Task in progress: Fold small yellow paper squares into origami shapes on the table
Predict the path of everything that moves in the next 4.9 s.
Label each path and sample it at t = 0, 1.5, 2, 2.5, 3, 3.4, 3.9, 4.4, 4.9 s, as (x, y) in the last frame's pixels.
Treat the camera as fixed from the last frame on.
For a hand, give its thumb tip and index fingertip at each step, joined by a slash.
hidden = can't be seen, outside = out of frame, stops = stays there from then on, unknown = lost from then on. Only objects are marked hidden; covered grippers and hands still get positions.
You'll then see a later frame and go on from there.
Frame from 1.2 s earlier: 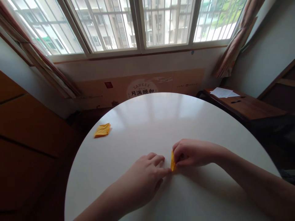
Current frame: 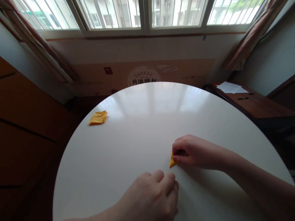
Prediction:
small folded yellow paper: (172, 161) (172, 161) (173, 161) (173, 161) (172, 158) (174, 158) (176, 162) (167, 148) (166, 151)
left hand: (171, 198)/(172, 190) (168, 197)/(169, 200) unknown
right hand: (176, 159)/(176, 163) (176, 156)/(179, 160) (177, 157)/(180, 160) (178, 157)/(180, 160) (182, 162)/(180, 167) (180, 160)/(178, 161) (171, 156)/(163, 138) (176, 153)/(169, 146) (175, 163)/(169, 159)

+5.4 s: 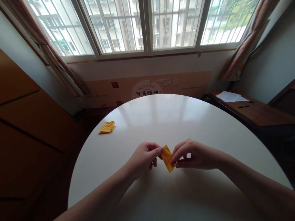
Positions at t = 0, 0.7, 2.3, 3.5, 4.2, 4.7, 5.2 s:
small folded yellow paper: (168, 158) (170, 158) (170, 159) (171, 162) stops
left hand: (166, 148)/(164, 155) (165, 151)/(163, 151) (169, 179)/(177, 173) (166, 176)/(170, 175) (166, 177)/(171, 175) stops
right hand: (177, 170)/(169, 167) (175, 158)/(173, 157) (177, 162)/(176, 164) (174, 164)/(175, 167) stops

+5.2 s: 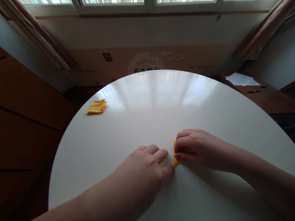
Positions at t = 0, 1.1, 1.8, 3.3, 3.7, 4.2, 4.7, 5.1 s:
small folded yellow paper: (175, 155) (179, 157) (176, 153) (171, 147) (170, 149) (168, 147) (169, 147) (170, 148)
left hand: (164, 173)/(173, 172) (169, 163)/(177, 163) (170, 169)/(173, 171) (166, 161)/(173, 160) (167, 169)/(172, 169) (165, 167)/(168, 168) (165, 167)/(168, 168) (164, 171)/(173, 164)
right hand: (178, 155)/(179, 158) (186, 154)/(186, 160) (184, 155)/(180, 156) (179, 156)/(178, 157) (179, 151)/(179, 154) (175, 143)/(176, 146) stops

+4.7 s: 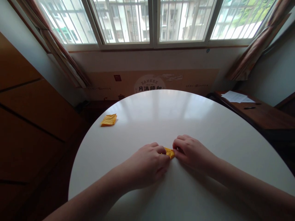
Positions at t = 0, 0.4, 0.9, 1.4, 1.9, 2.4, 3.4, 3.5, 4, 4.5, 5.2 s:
small folded yellow paper: (170, 153) (171, 154) (175, 161) (175, 160) (176, 160) (174, 158) (176, 159) stops
left hand: (167, 168)/(169, 170) (166, 172)/(173, 166) (173, 184)/(179, 171) (171, 179)/(178, 168) (173, 178)/(179, 169) (174, 175)/(181, 167) (175, 176)/(181, 166) (174, 176)/(181, 167) (173, 176)/(177, 170) (173, 175)/(180, 168) (173, 179)/(180, 168)
right hand: (175, 150)/(177, 154) (176, 151)/(177, 154) (179, 159)/(181, 161) (178, 158)/(181, 162) (179, 158)/(183, 162) (178, 157)/(182, 161) (178, 155)/(185, 161) stops

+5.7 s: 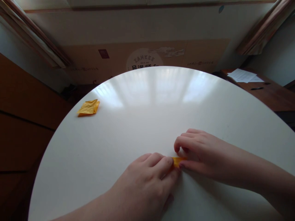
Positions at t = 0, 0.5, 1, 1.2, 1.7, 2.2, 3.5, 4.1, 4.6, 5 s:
small folded yellow paper: (177, 162) (178, 162) (179, 166) (180, 166) (182, 163) (170, 126) (201, 149) (194, 152) (192, 150) (188, 158)
left hand: (170, 191)/(180, 176) (171, 192)/(180, 179) (171, 181)/(172, 186) (173, 178)/(172, 176) (169, 169)/(173, 174) (172, 128)/(161, 126) (197, 156)/(180, 172) (185, 151)/(169, 168) (185, 151)/(172, 168) (185, 157)/(180, 160)
right hand: (183, 161)/(184, 159) (189, 157)/(185, 155) (188, 133)/(187, 135) (186, 124)/(184, 124) (190, 119)/(185, 119) (189, 123)/(182, 114) (203, 156)/(201, 175) (206, 141)/(188, 136) (190, 146)/(184, 153) (182, 156)/(184, 160)

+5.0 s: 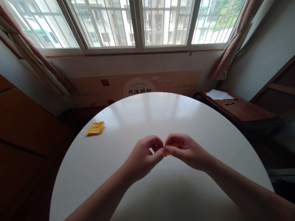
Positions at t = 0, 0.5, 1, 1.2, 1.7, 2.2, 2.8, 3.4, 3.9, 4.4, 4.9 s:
small folded yellow paper: (168, 150) (167, 153) (177, 136) (172, 144) (171, 146) (167, 132) (167, 142) (160, 148) (160, 142) (164, 146) (169, 146)
left hand: (166, 150)/(164, 153) (168, 152)/(164, 155) (162, 141)/(160, 145) (166, 144)/(164, 152) (164, 145)/(161, 153) (159, 138)/(159, 143) (163, 139)/(165, 145) (160, 145)/(161, 149) (159, 139)/(155, 135) (157, 141)/(157, 141) (163, 150)/(170, 155)
right hand: (164, 150)/(166, 153) (166, 150)/(166, 153) (177, 129)/(179, 134) (170, 137)/(174, 143) (168, 136)/(171, 142) (167, 138)/(166, 135) (169, 142)/(168, 146) (168, 142)/(164, 139) (166, 140)/(167, 145) (163, 142)/(166, 150) (165, 140)/(166, 147)

